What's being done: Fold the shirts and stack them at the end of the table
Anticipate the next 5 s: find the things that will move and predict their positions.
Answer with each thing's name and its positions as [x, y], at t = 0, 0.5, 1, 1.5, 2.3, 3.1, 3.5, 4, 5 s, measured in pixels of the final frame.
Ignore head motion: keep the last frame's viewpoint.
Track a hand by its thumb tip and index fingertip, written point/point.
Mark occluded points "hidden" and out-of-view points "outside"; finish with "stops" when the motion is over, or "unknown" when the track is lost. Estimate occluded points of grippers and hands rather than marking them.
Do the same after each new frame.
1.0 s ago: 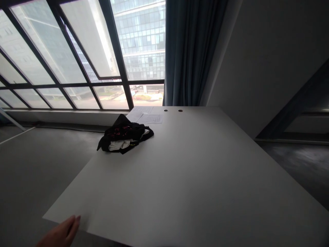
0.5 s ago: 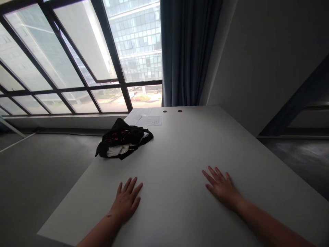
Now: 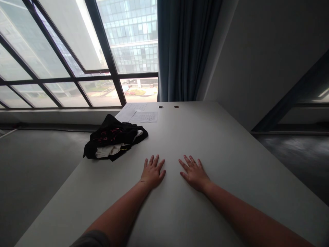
black shirt with pink print: [112, 134] [112, 134] [112, 134] [112, 134] [111, 133] [114, 133] [110, 135] [114, 141] [130, 156]
left hand: [166, 171]/[165, 160] [167, 168]/[167, 158] [169, 161]/[169, 152] [161, 164]/[160, 155] [125, 146]/[121, 136] [118, 134]/[117, 131] [129, 138]/[129, 136] [141, 143]/[140, 142] [122, 148]/[120, 142]
right hand: [182, 171]/[179, 160] [181, 171]/[179, 160] [181, 171]/[179, 159] [183, 168]/[181, 157] [205, 189]/[200, 178] stops

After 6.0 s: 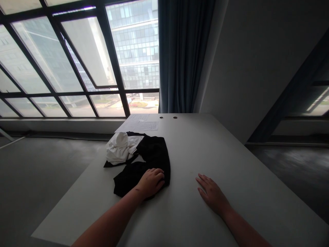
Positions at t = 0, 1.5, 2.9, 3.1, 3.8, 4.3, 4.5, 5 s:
black shirt with pink print: [148, 167] [174, 178] [177, 181] [178, 182] stops
left hand: [163, 182]/[164, 179] [188, 201]/[189, 186] [183, 200]/[186, 190] [185, 203]/[188, 188] [137, 152]/[136, 145] [131, 152]/[131, 146] [131, 153]/[130, 147] [148, 170]/[151, 165]
right hand: [199, 188]/[195, 179] [198, 177]/[195, 172] [180, 165]/[180, 160] [186, 169]/[185, 165] [192, 173]/[190, 168] [193, 173]/[190, 168] [192, 173]/[190, 168] [195, 171]/[196, 163]

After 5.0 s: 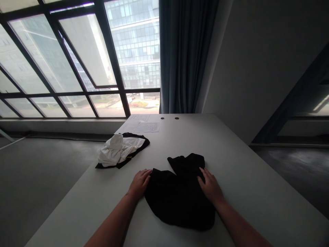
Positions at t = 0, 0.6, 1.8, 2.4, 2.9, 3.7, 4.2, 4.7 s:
left hand: [149, 176]/[152, 170] [157, 182]/[158, 173] [143, 146]/[142, 143] [144, 146]/[142, 143] [153, 166]/[157, 159] [149, 181]/[149, 180] stops
right hand: [199, 176]/[200, 168] [202, 181]/[200, 172] [206, 188]/[203, 178] [205, 187]/[203, 177] [204, 182]/[202, 173] [205, 195]/[202, 185] stops

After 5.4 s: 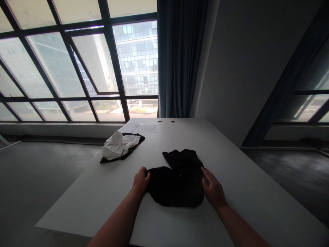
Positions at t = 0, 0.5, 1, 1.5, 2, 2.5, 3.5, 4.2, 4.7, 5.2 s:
black shirt with pink print: [177, 180] [177, 180] [177, 180] [177, 180] [177, 180] [177, 180] [185, 179] [184, 180] [184, 180] [188, 180]
left hand: [148, 172]/[147, 173] [149, 172]/[148, 172] [149, 171]/[150, 171] [149, 171]/[150, 171] [149, 172]/[150, 171] [149, 171]/[150, 173] [139, 166]/[139, 171] [155, 174]/[157, 173] [154, 174]/[156, 174] [155, 176]/[154, 175]
right hand: [203, 177]/[201, 167] [201, 179]/[199, 168] [201, 177]/[201, 170] [198, 178]/[197, 175] [199, 179]/[198, 178] [202, 176]/[203, 178] [227, 175]/[227, 175] [207, 177]/[209, 171] [211, 177]/[212, 176] [225, 174]/[228, 174]

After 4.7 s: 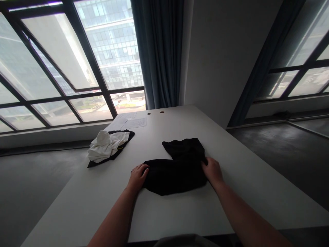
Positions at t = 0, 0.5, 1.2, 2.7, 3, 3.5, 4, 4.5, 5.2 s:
black shirt with pink print: [177, 169] [181, 168] [192, 170] [175, 173] [175, 175] [174, 176] [171, 177] [169, 178] [168, 175]
left hand: [147, 169]/[149, 167] [148, 170]/[148, 169] [171, 179]/[168, 174] [132, 160]/[139, 160] [144, 161]/[150, 163] [145, 160]/[151, 163] unknown
right hand: [202, 161]/[203, 159] [213, 156]/[216, 155] [222, 154]/[215, 153] [158, 170]/[155, 162] [174, 155]/[170, 151] [165, 179]/[163, 175] [156, 199]/[153, 199] [153, 206]/[151, 202] [166, 176]/[165, 167]

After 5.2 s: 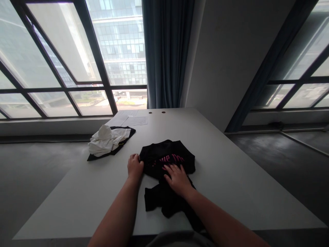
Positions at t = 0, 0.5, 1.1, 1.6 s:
black shirt with pink print: [168, 173] [167, 172] [168, 175] [170, 181]
left hand: [140, 162]/[141, 160] [130, 161]/[133, 157] [152, 161]/[155, 164] [149, 161]/[148, 161]
right hand: [166, 174]/[165, 165] [184, 164]/[183, 158] [184, 168]/[180, 163] [192, 171]/[190, 164]

